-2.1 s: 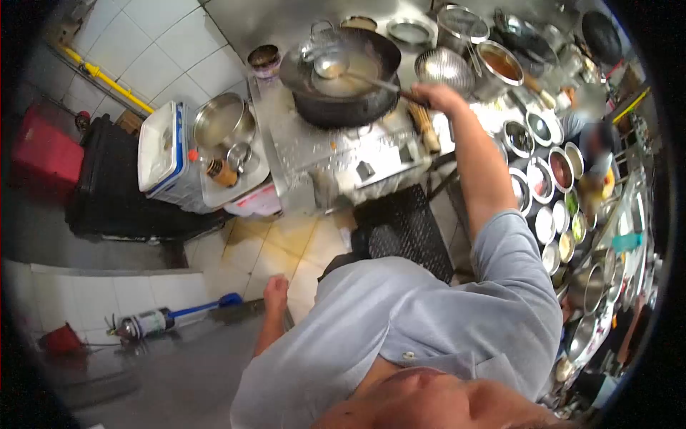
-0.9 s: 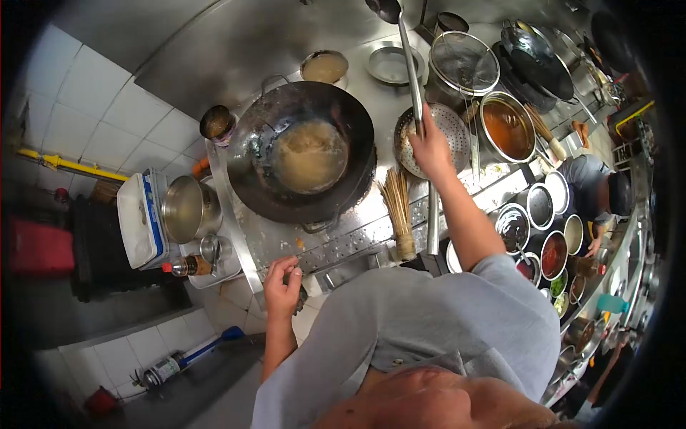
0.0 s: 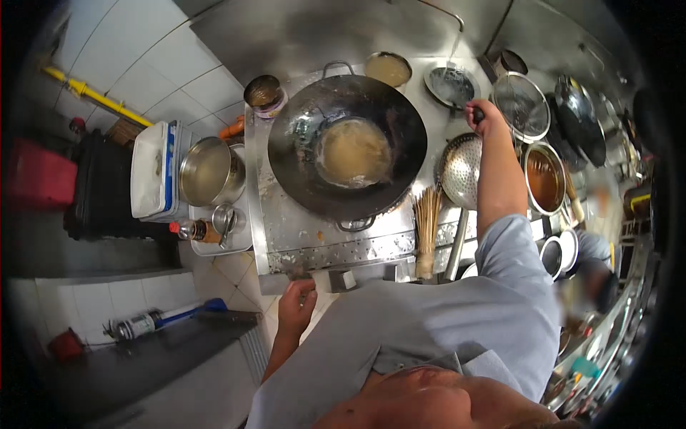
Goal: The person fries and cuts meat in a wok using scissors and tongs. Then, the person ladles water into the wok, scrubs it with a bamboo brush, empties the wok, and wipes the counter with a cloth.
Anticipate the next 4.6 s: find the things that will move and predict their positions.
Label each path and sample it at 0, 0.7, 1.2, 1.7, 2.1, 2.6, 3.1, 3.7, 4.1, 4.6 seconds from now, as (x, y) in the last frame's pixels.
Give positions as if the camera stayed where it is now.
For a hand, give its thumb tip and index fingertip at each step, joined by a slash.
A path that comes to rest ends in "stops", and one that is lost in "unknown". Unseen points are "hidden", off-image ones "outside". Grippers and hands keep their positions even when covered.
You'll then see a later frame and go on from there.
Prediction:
long-handled steel ladle: (463, 101) (465, 102) (460, 112) (461, 172) (446, 196) (466, 109) (466, 119) (465, 215) (404, 206) (313, 201)
left hand: (315, 293)/(312, 284) (314, 293)/(310, 285) (356, 267)/(355, 254) (373, 223)/(373, 218) (367, 227)/(364, 227) (325, 284)/(324, 269) (315, 285)/(312, 273) (368, 228)/(364, 228) (361, 286)/(364, 274) (298, 259)/(297, 255)
right hand: (467, 102)/(470, 103) (471, 125)/(473, 133) (480, 120)/(481, 124) (499, 230)/(493, 220) (469, 291)/(475, 255) (464, 130)/(467, 126) (488, 134)/(487, 138) (487, 279)/(482, 254) (421, 285)/(432, 252) (410, 258)/(430, 237)

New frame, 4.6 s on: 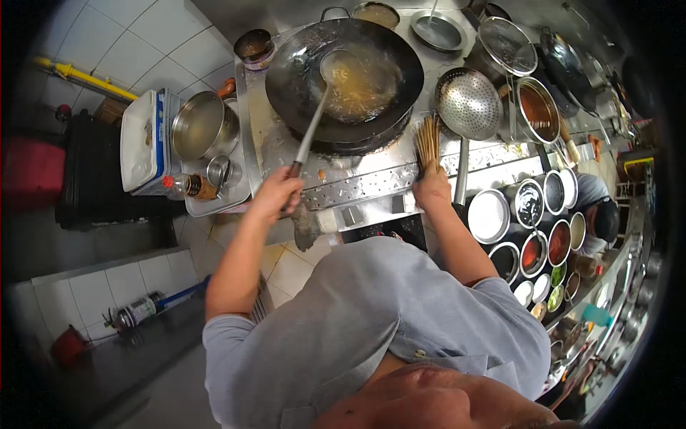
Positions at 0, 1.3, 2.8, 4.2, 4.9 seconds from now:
long-handled steel ladle: (316, 118) (288, 95) (221, 129) (193, 132) (193, 132)
bamboo wok brush: (429, 150) (353, 73) (366, 51) (381, 79) (349, 46)
left hand: (303, 181)/(302, 179) (243, 121)/(245, 110) (244, 184)/(241, 190) (376, 149)/(377, 145) (375, 147)/(372, 144)
right hand: (418, 184)/(435, 161) (388, 62)/(378, 57) (387, 81)/(380, 51) (389, 83)/(394, 82) (365, 56)/(363, 53)

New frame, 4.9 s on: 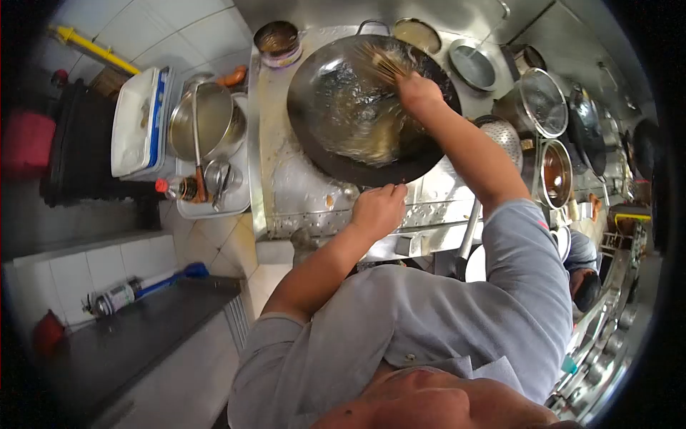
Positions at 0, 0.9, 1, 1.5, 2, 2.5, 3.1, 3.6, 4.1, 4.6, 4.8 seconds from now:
bamboo wok brush: (386, 66) (363, 141) (344, 111) (334, 99) (394, 61) (419, 83) (431, 87) (404, 63) (384, 83) (417, 148) (432, 94)
right hand: (406, 89)/(403, 83) (395, 145)/(379, 132) (372, 133)/(365, 115) (364, 124)/(362, 108) (416, 78)/(417, 76) (444, 111)/(446, 109) (454, 130)/(456, 121) (419, 95)/(414, 79) (407, 109)/(403, 96) (459, 160)/(442, 145) (461, 113)/(461, 106)

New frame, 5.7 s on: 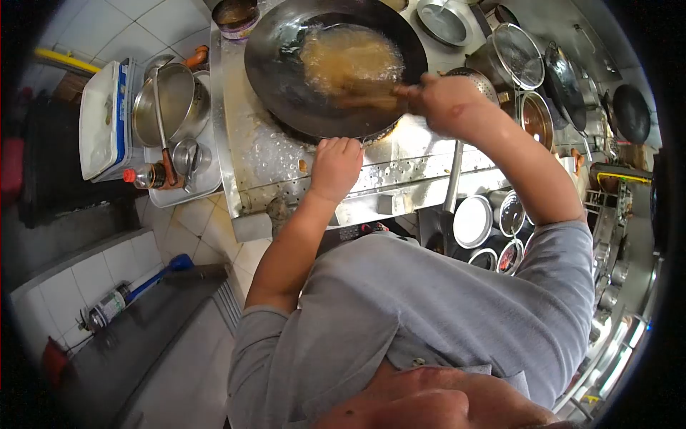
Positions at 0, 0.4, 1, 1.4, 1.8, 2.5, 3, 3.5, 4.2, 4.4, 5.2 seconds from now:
black wok: (337, 68) (339, 66) (335, 67) (338, 68) (338, 68) (337, 68) (338, 67) (340, 65) (337, 63) (337, 72) (339, 106)
bamboo wok brush: (377, 99) (309, 92) (375, 98) (335, 85) (320, 34) (312, 66) (332, 26) (408, 86) (419, 172) (452, 158) (409, 63)
left hand: (362, 154)/(357, 151) (371, 153)/(364, 152) (371, 152)/(367, 152) (378, 149)/(372, 150) (379, 151)/(370, 149) (381, 150)/(373, 148) (380, 150)/(371, 149) (376, 170)/(378, 156) (357, 142)/(358, 143) (348, 154)/(351, 157) (327, 214)/(327, 215)
right hand: (433, 106)/(416, 96) (355, 107)/(338, 94) (402, 103)/(399, 91) (377, 104)/(372, 91) (345, 52)/(347, 51) (344, 87)/(336, 76) (356, 46)/(358, 45) (423, 149)/(439, 110) (425, 223)/(439, 196) (451, 214)/(465, 189) (441, 116)/(446, 84)

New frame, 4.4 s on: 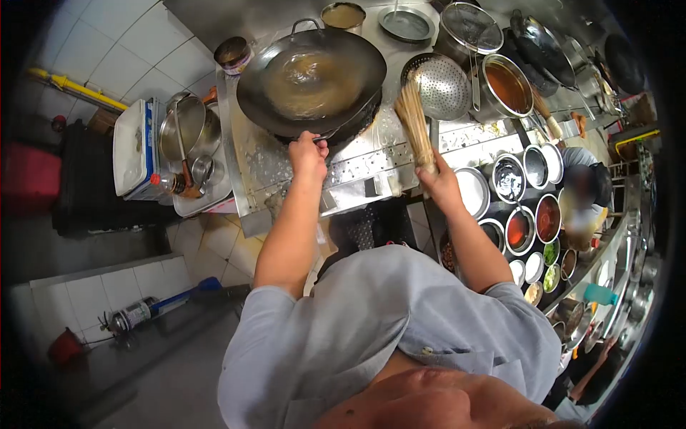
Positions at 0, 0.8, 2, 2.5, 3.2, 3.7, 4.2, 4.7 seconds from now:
black wok: (311, 83) (311, 106) (320, 79) (346, 74) (312, 84) (315, 79) stops
bamboo wok brush: (416, 127) (356, 57) (368, 61) (381, 71) (400, 129) (393, 144) stops
left hand: (311, 133)/(315, 135) (289, 173)/(290, 175) (283, 109)/(276, 112) (327, 73)/(308, 71) (299, 135)/(300, 137) (293, 188)/(283, 183) (282, 219)/(268, 221) (285, 216)/(271, 218)
right hand: (417, 170)/(431, 148) (382, 86)/(383, 61) (390, 88)/(391, 66) (391, 104)/(401, 81) (393, 159)/(411, 148) (385, 222)/(381, 215) (421, 201)/(415, 200) (409, 196)/(413, 196)

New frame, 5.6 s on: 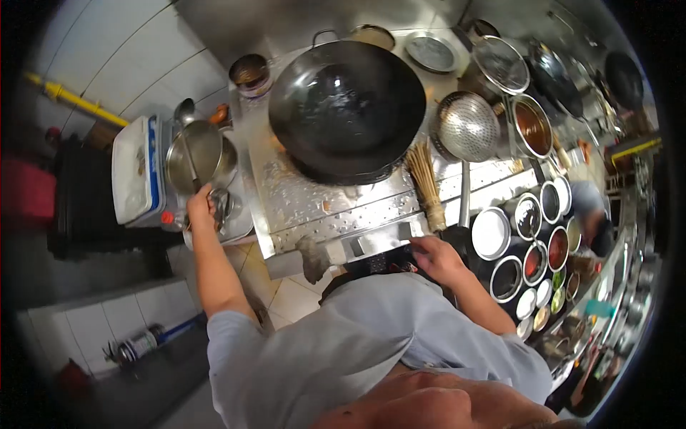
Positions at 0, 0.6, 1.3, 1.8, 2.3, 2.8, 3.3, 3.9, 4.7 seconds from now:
long-handled steel ladle: (192, 161) (441, 86) (461, 70) (462, 65) (452, 63) (481, 106) (458, 123) (451, 60) (449, 61)
left hand: (208, 187)/(208, 190) (349, 242)/(341, 237) (360, 229)/(353, 224) (382, 219)/(378, 211) (385, 201)/(381, 190) (390, 176)/(384, 178) (386, 179)/(381, 179) (348, 238)/(348, 227) (332, 270)/(329, 263)
right hand: (418, 255)/(414, 241) (439, 144)/(445, 144) (471, 75)/(470, 79) (470, 85)/(473, 84) (469, 66)/(463, 70) (515, 141)/(499, 138) (484, 188)/(483, 164) (453, 68)/(458, 69) (457, 72)/(462, 70)

